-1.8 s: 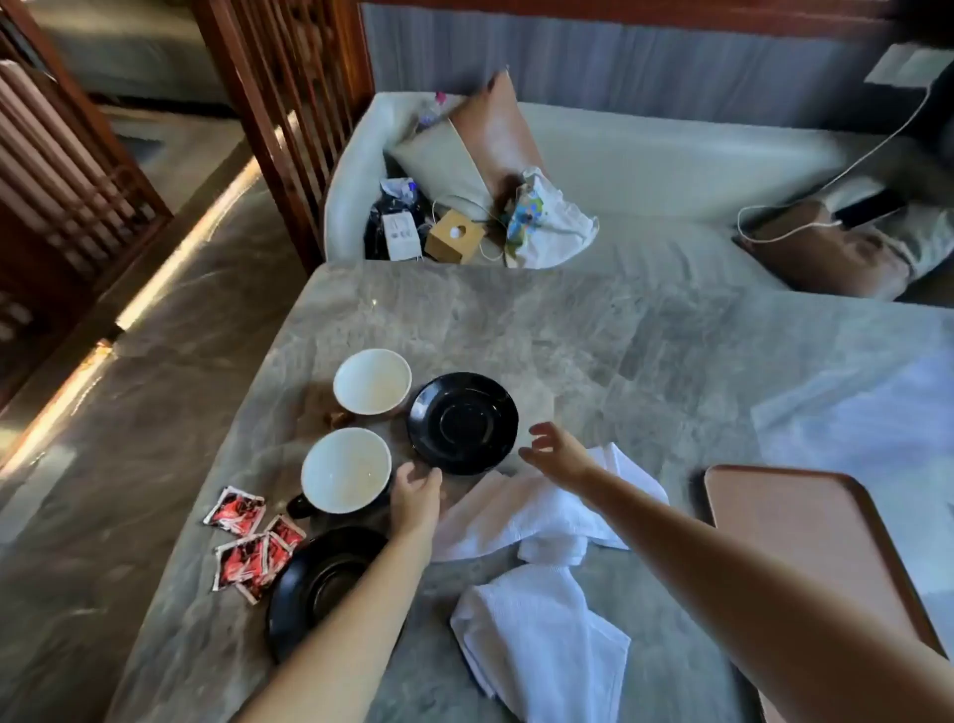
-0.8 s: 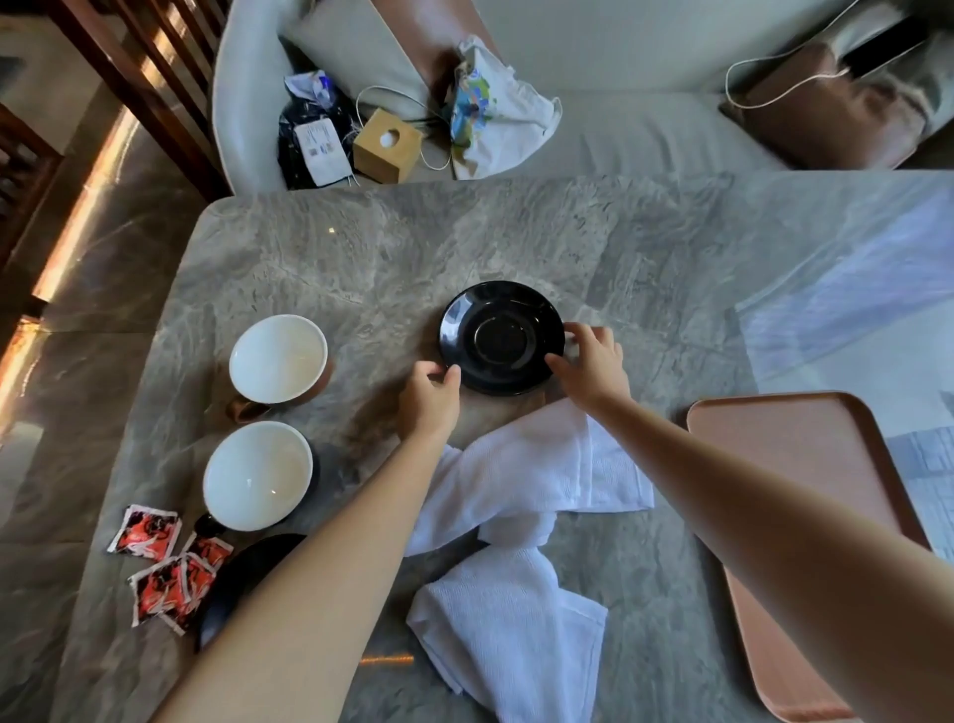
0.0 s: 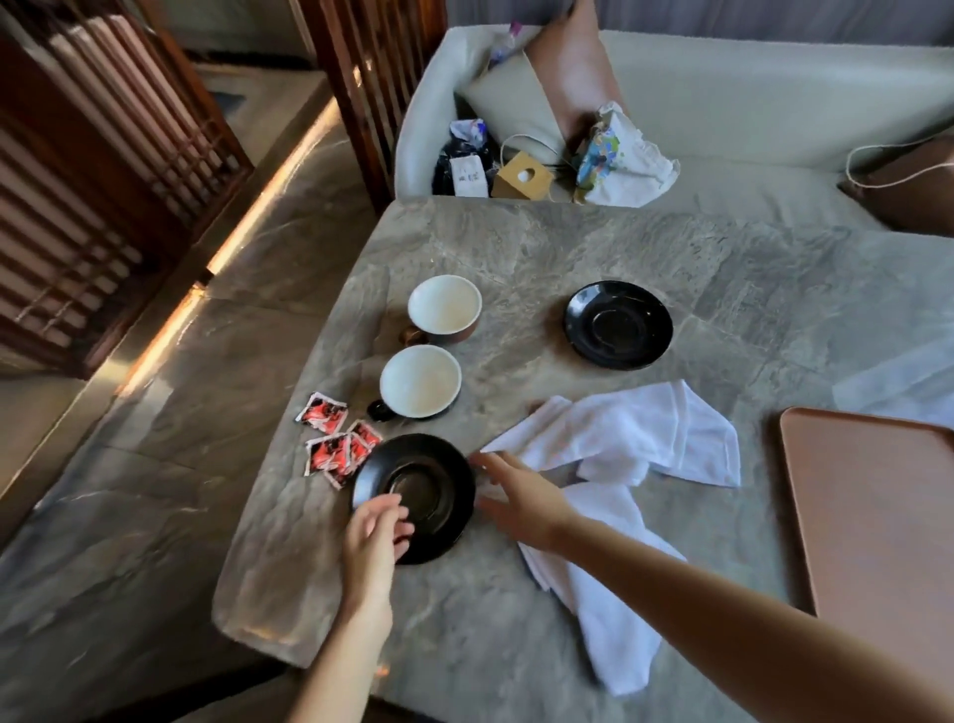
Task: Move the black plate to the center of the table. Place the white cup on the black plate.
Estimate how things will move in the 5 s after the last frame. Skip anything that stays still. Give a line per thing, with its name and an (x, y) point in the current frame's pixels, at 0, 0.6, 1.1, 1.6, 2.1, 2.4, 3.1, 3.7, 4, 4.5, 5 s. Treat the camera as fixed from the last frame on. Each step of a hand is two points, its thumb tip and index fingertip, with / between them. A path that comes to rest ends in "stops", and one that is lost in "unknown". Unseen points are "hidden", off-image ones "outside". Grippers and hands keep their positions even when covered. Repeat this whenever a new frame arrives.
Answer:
matte black saucer: (414, 498) (431, 555) (523, 641) (597, 619) stops
black cup with white interior: (420, 383) (420, 383) (420, 383) (420, 383) (420, 383) (420, 383) (422, 382) (463, 389) (546, 359) (617, 325) (625, 317)
left hand: (391, 508)/(399, 500) (368, 570)/(367, 563) (453, 625)/(450, 619) (531, 609)/(536, 600) (533, 611)/(529, 604) (486, 552)/(478, 570) (375, 411)/(379, 397) (417, 417)/(419, 417) (494, 381)/(497, 384) (563, 333)/(562, 332) (573, 320)/(570, 318)
right hand: (477, 500)/(470, 461) (478, 582)/(479, 526) (587, 663)/(593, 639) (663, 630)/(662, 617) (659, 625)/(672, 621) (605, 527)/(621, 525) (448, 383)/(454, 366) (498, 393)/(491, 373) (580, 366)/(576, 348) (649, 345)/(641, 332) (656, 341)/(647, 325)

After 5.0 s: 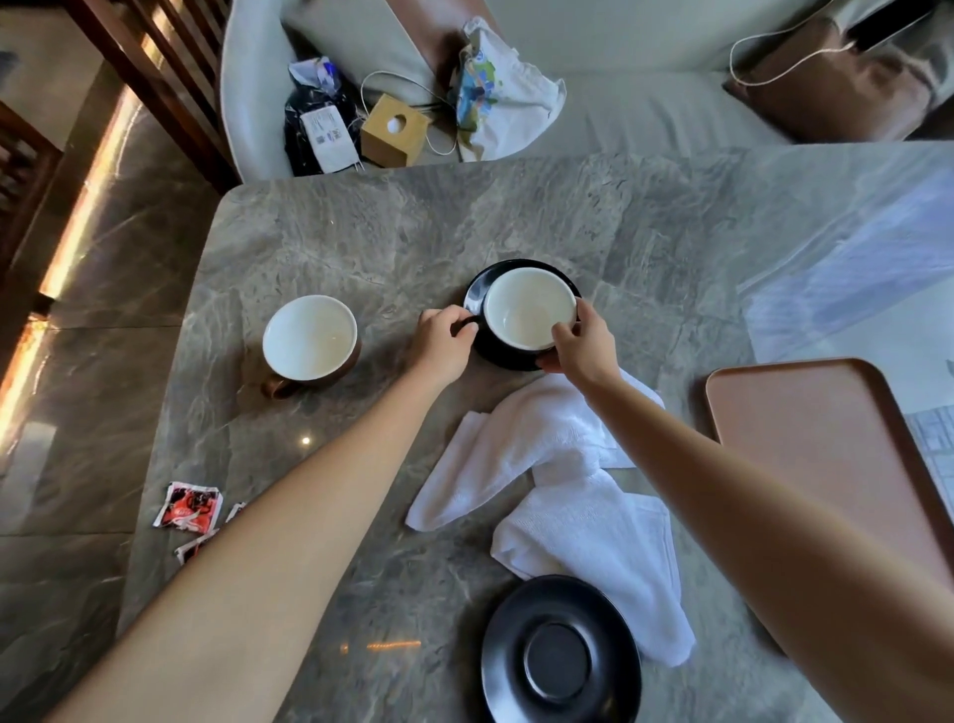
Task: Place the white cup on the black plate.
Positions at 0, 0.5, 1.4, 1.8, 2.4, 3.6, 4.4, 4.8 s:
brown cup with white interior: (310, 340) (310, 340) (310, 340) (312, 338) (350, 370) (562, 666) (568, 687) (569, 693)
left hand: (471, 324)/(469, 318) (469, 318)/(473, 313) (278, 374)/(280, 400) (300, 359)/(286, 371) (334, 406)/(305, 392) (519, 675)/(505, 635) (516, 680)/(510, 650) (465, 608)/(456, 603)
right hand: (567, 332)/(555, 312) (562, 317)/(553, 298) (452, 362)/(445, 361) (328, 340)/(352, 334) (380, 396)/(389, 367) (597, 655)/(583, 610) (600, 668)/(614, 663) (582, 590)/(574, 598)

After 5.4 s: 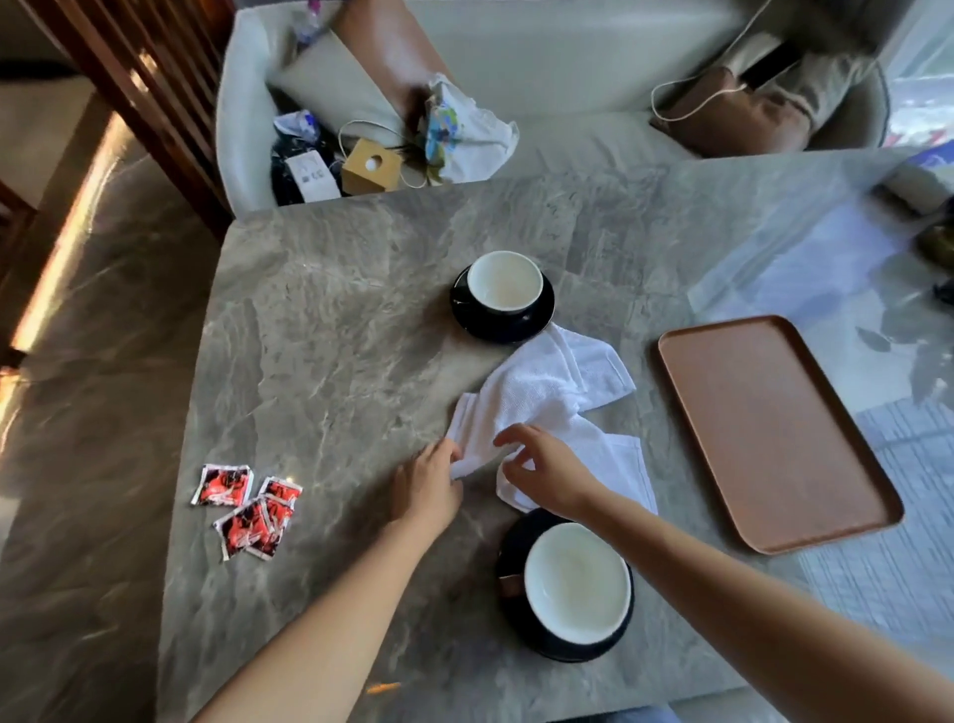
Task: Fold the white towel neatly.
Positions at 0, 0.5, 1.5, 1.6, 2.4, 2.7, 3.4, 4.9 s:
white towel: (534, 391) (480, 393) (357, 446) (342, 431) (335, 387) (375, 468) (395, 463) (396, 460)
left hand: (451, 472)/(457, 457) (402, 369)/(407, 377) unknown
right hand: (507, 460)/(495, 439) (460, 402)/(464, 392) (414, 370)/(431, 391) (406, 335)/(422, 358) (411, 310)/(429, 339) (443, 407)/(455, 430) (472, 399)/(487, 419) (383, 470)/(376, 429)

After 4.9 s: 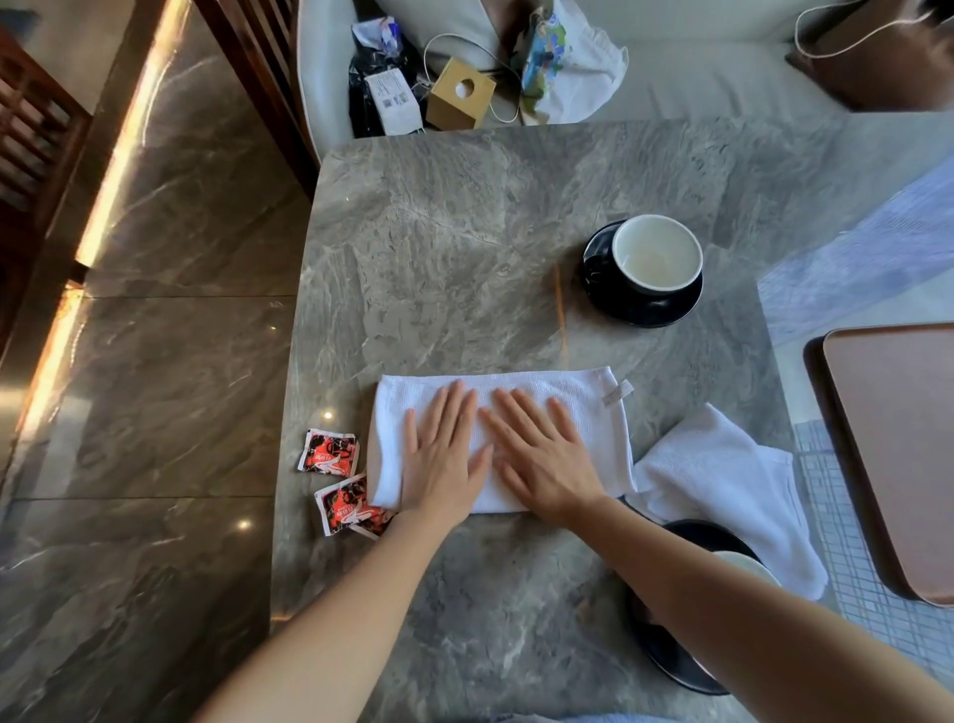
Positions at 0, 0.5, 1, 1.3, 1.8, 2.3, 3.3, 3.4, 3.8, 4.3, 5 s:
white towel: (501, 441) (504, 439) (502, 439) (504, 432) (492, 433) (490, 440) (485, 422) (485, 422) (487, 431) (488, 432) (486, 418)
left hand: (489, 442)/(470, 390) (484, 439)/(462, 389) (485, 438)/(463, 387) (493, 431)/(473, 377) (497, 419)/(474, 364) (490, 390)/(479, 342) (484, 401)/(466, 348) (491, 438)/(469, 381) (494, 519)/(468, 418) (495, 566)/(488, 540) (462, 537)/(466, 537)
right hand: (499, 457)/(490, 409) (533, 447)/(533, 390) (533, 448)/(532, 390) (534, 441)/(537, 386) (512, 461)/(540, 406) (541, 449)/(529, 422) (493, 398)/(476, 337) (498, 453)/(470, 384) (514, 497)/(484, 402) (552, 527)/(555, 517) (574, 506)/(558, 500)

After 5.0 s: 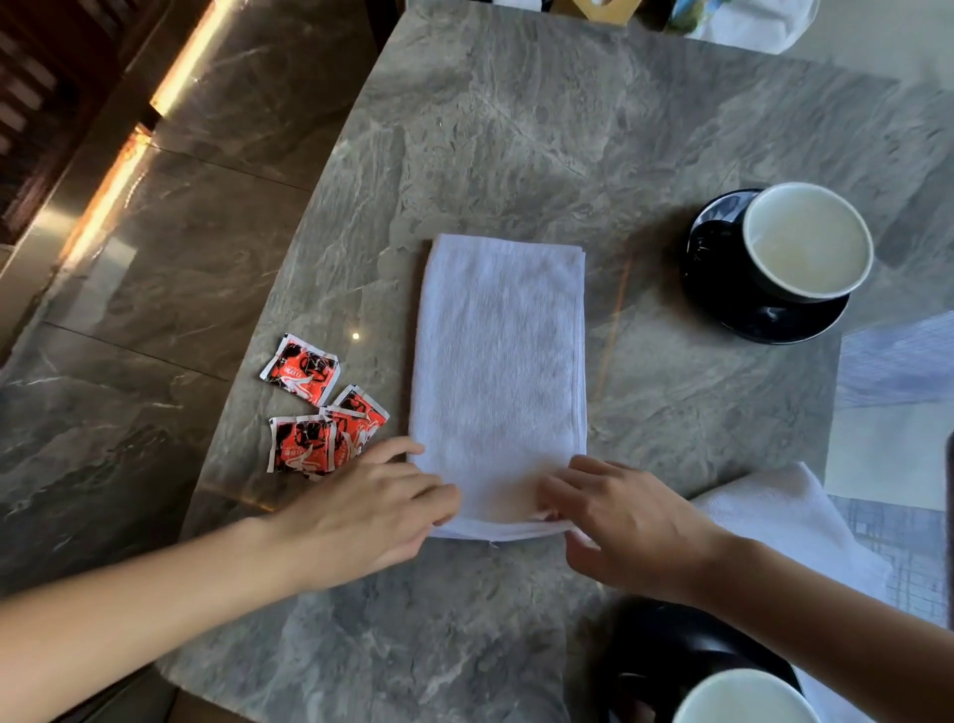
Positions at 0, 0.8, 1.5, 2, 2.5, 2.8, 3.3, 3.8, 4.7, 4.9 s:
white towel: (501, 388) (520, 431) (536, 432) stops
left hand: (423, 523)/(427, 525) (458, 463)/(470, 457) (451, 356)/(439, 380) (456, 350)/(437, 373) (520, 470)/(504, 375) (520, 469)/(497, 377) (514, 480)/(488, 377) (516, 483)/(495, 375) (473, 523)/(495, 467) (475, 526)/(491, 460)
right hand: (576, 534)/(558, 519) (591, 419)/(579, 435) (578, 341)/(588, 351) (576, 345)/(587, 343) (515, 456)/(520, 368) (515, 458)/(525, 369) (567, 449)/(563, 367) (564, 451)/(560, 369) (625, 489)/(615, 460) (627, 476)/(620, 460)

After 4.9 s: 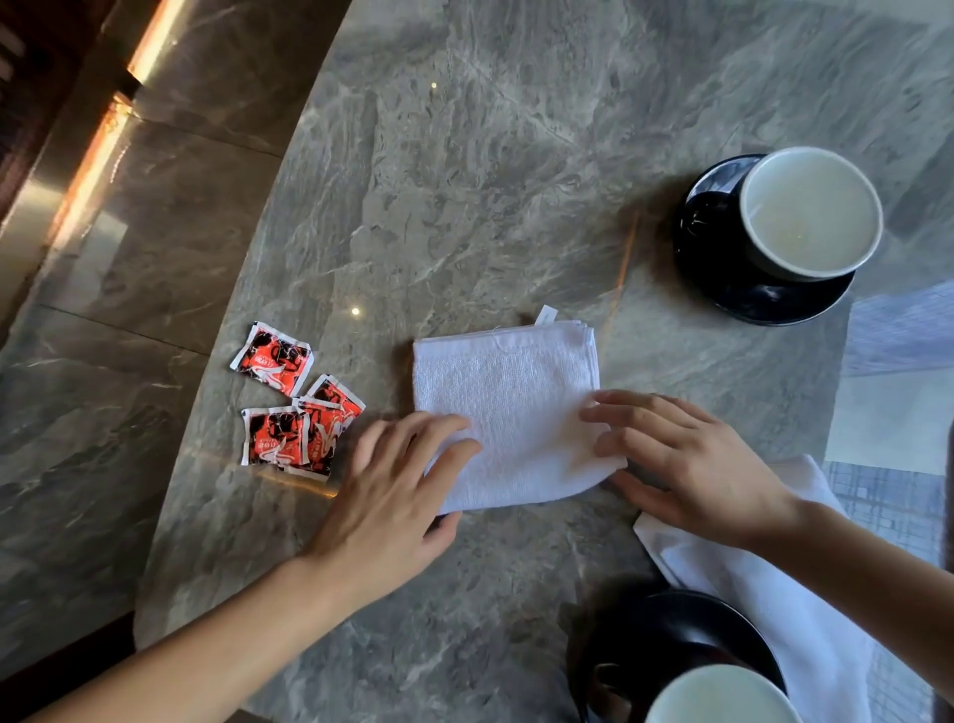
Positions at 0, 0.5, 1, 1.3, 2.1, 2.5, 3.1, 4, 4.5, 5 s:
white towel: (511, 416) (534, 411) (578, 428) (569, 430) (558, 444) (558, 430) (565, 427) (794, 421) (946, 298) (939, 294)
left hand: (453, 517)/(470, 450) (497, 525)/(509, 474) (595, 526)/(600, 488) (538, 501)/(548, 494) (512, 482)/(501, 426) (563, 557)/(550, 455) (493, 434)/(496, 403) (772, 422)/(725, 382) (890, 359)/(877, 320) (870, 445)/(892, 341)
right hand: (610, 466)/(603, 449) (633, 375)/(625, 354) (607, 338)/(607, 316) (595, 337)/(587, 317) (556, 336)/(542, 290) (520, 327)/(518, 273) (646, 386)/(670, 356) (807, 423)/(778, 398) (951, 291)/outside (895, 301)/(901, 241)

